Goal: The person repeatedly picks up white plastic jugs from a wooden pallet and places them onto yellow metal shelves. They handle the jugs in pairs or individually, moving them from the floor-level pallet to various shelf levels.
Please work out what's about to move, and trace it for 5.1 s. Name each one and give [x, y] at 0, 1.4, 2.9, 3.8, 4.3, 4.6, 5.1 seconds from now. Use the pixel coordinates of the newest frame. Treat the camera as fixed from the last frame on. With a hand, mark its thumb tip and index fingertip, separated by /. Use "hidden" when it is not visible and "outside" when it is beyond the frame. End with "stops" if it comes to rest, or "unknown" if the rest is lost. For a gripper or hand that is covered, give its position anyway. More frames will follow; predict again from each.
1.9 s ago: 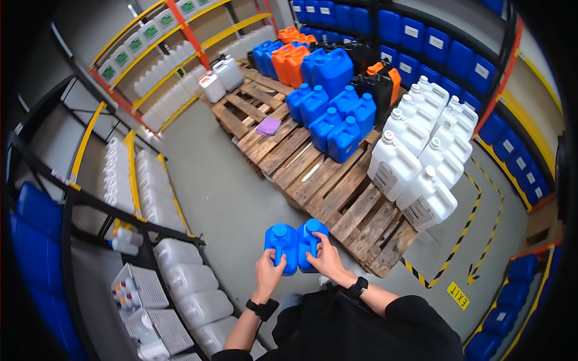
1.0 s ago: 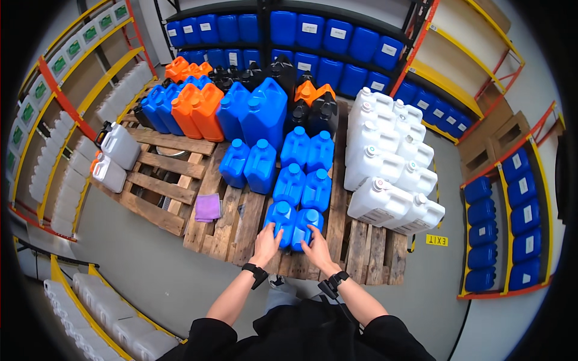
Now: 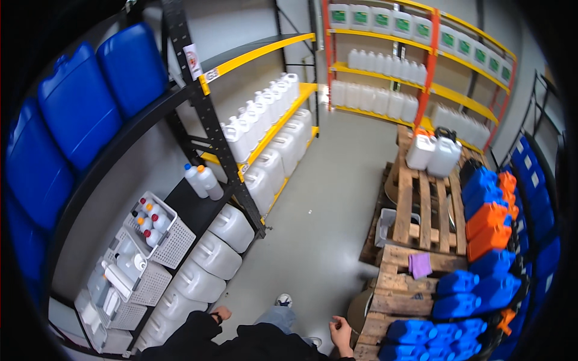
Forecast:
white plastic jug: [235, 143] [230, 128] [366, 152] [425, 204] [459, 223] [464, 235] [461, 237]
white plastic jug: [245, 133] [245, 133] [374, 173] [421, 227] [460, 242] [465, 254] [464, 255]
left hand: [229, 312]/[226, 312] [242, 142]/[233, 139] [354, 161]/[355, 157] [416, 204]/[420, 204] [456, 223]/[462, 217] [462, 235]/[468, 229] [421, 214]/[418, 216]
right hand: [330, 323]/[333, 318] [279, 149]/[278, 142] [362, 172]/[373, 171] [413, 223]/[424, 230] [455, 239]/[466, 245] [460, 250]/[471, 258] [413, 259]/[424, 265]

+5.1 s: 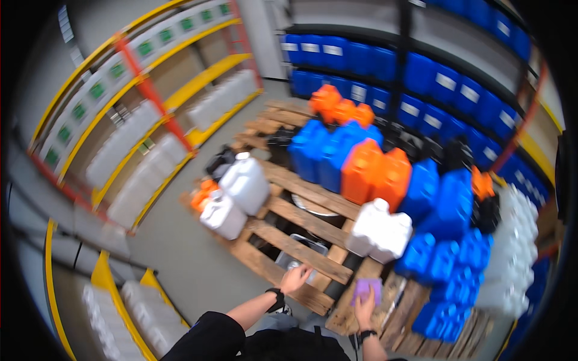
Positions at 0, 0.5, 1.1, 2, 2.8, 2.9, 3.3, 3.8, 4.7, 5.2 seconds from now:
white plastic jug: outside outside outside outside [196, 314] [213, 310] [263, 295] [292, 242] [328, 203] [328, 203]
white plastic jug: outside outside outside outside [220, 321] [238, 320] [290, 312] [317, 256] [350, 214] [350, 214]
left hand: [310, 271]/[309, 270] [234, 357]/[236, 358] outside outside [194, 325]/[190, 322] [208, 319]/[203, 316] [252, 304]/[246, 299] [285, 255]/[280, 250] [314, 216]/[313, 208] [258, 267]/[254, 269]
right hand: [358, 298]/[370, 285] [307, 301]/[311, 294] [195, 315]/[191, 309] outside/[132, 360] [218, 330]/[222, 315] [234, 328]/[241, 314] [275, 324]/[294, 312] [308, 265]/[326, 254] [332, 258]/[343, 250] [352, 300]/[366, 295]

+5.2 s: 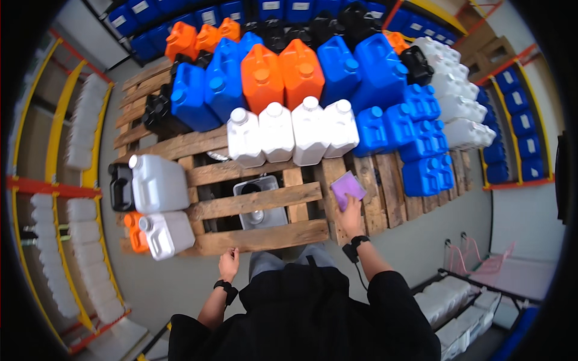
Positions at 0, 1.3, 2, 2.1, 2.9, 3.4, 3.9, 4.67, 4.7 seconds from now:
white plastic jug: outside outside outside outside outside outside outside [231, 316] [235, 312]
white plastic jug: outside outside outside outside outside outside outside [274, 295] [280, 291]
purple cloth: [348, 190] [287, 278] [272, 210] stops
left hand: [237, 248]/[235, 251] [265, 321]/[255, 318] [307, 353]/[305, 350] [300, 350]/[298, 347] outside outside outside [233, 333]/[229, 336] [235, 328]/[231, 331]
right hand: [338, 207]/[347, 194] [282, 303]/[279, 296] [282, 260]/[285, 258] [291, 265]/[297, 263] [222, 311]/[218, 307] outside outside [283, 312]/[274, 295] [287, 309]/[279, 291]

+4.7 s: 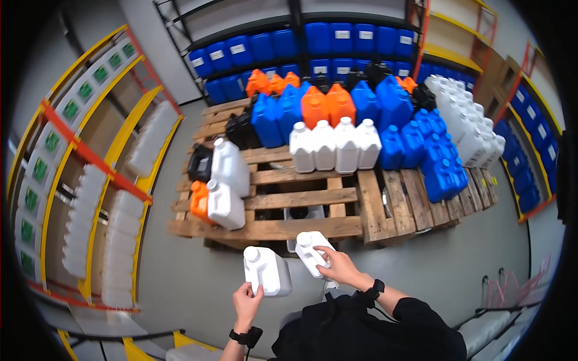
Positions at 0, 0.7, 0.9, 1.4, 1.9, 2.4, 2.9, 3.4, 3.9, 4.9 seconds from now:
white plastic jug: [266, 272] [360, 195] [381, 186] [407, 165] [408, 170] stops
white plastic jug: [315, 253] [393, 217] [410, 208] [428, 171] stops
white plastic jug: outside outside outside outside outside outside outside outside outside [173, 359]
left hand: [261, 286]/[255, 292] [363, 208]/[346, 211] [386, 196]/[371, 200] [412, 172]/[402, 178] [404, 189]/[399, 186] [311, 331]/[310, 332] [326, 358]/[328, 358] outside outside outside
right hand: [319, 268]/[315, 247] [402, 224]/[409, 210] [420, 213]/[425, 201] [431, 176]/[434, 165] [428, 196]/[433, 185] [402, 263]/[403, 266] [310, 257]/[310, 257] [249, 280]/[249, 281] [181, 353]/[174, 353] [171, 360]/[164, 354]

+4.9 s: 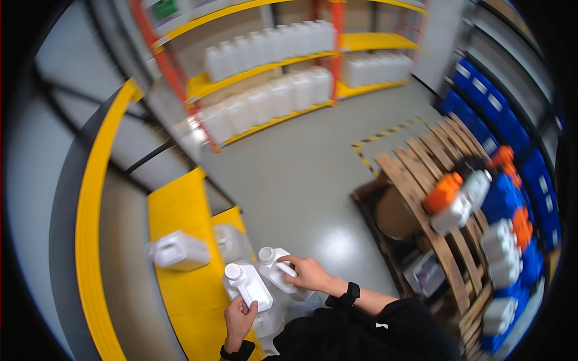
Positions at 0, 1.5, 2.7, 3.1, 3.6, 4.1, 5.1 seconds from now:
white plastic jug: [247, 287] [493, 288] [498, 281] stops
white plastic jug: [282, 270] [491, 309] [500, 298] [499, 292] stops
left hand: [256, 302]/[252, 303] [490, 297]/[486, 292] [497, 289]/[496, 283] [495, 285]/[493, 280] [490, 287]/[487, 284] [356, 324]/[349, 324] [222, 272]/[220, 274]
right hand: [287, 274]/[281, 258] [489, 316]/[496, 313] [497, 306]/[499, 305] [495, 301]/[496, 301] [481, 315]/[484, 312] [438, 309]/[437, 307] [371, 245]/[370, 246]

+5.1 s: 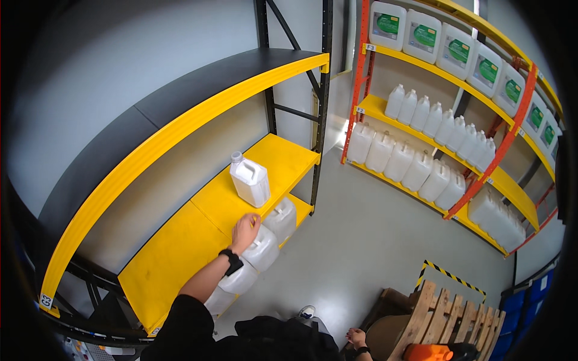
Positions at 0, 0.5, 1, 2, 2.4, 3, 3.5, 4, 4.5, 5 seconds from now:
white plastic jug: [250, 180] [253, 181] [336, 217] outside hidden hidden hidden hidden hidden hidden
left hand: [259, 218]/[256, 218] [256, 173]/[254, 180] [325, 227]/[327, 226] outside outside unknown
right hand: [349, 329]/[348, 330] [356, 327]/[355, 327] [350, 322]/[354, 321] outside unknown

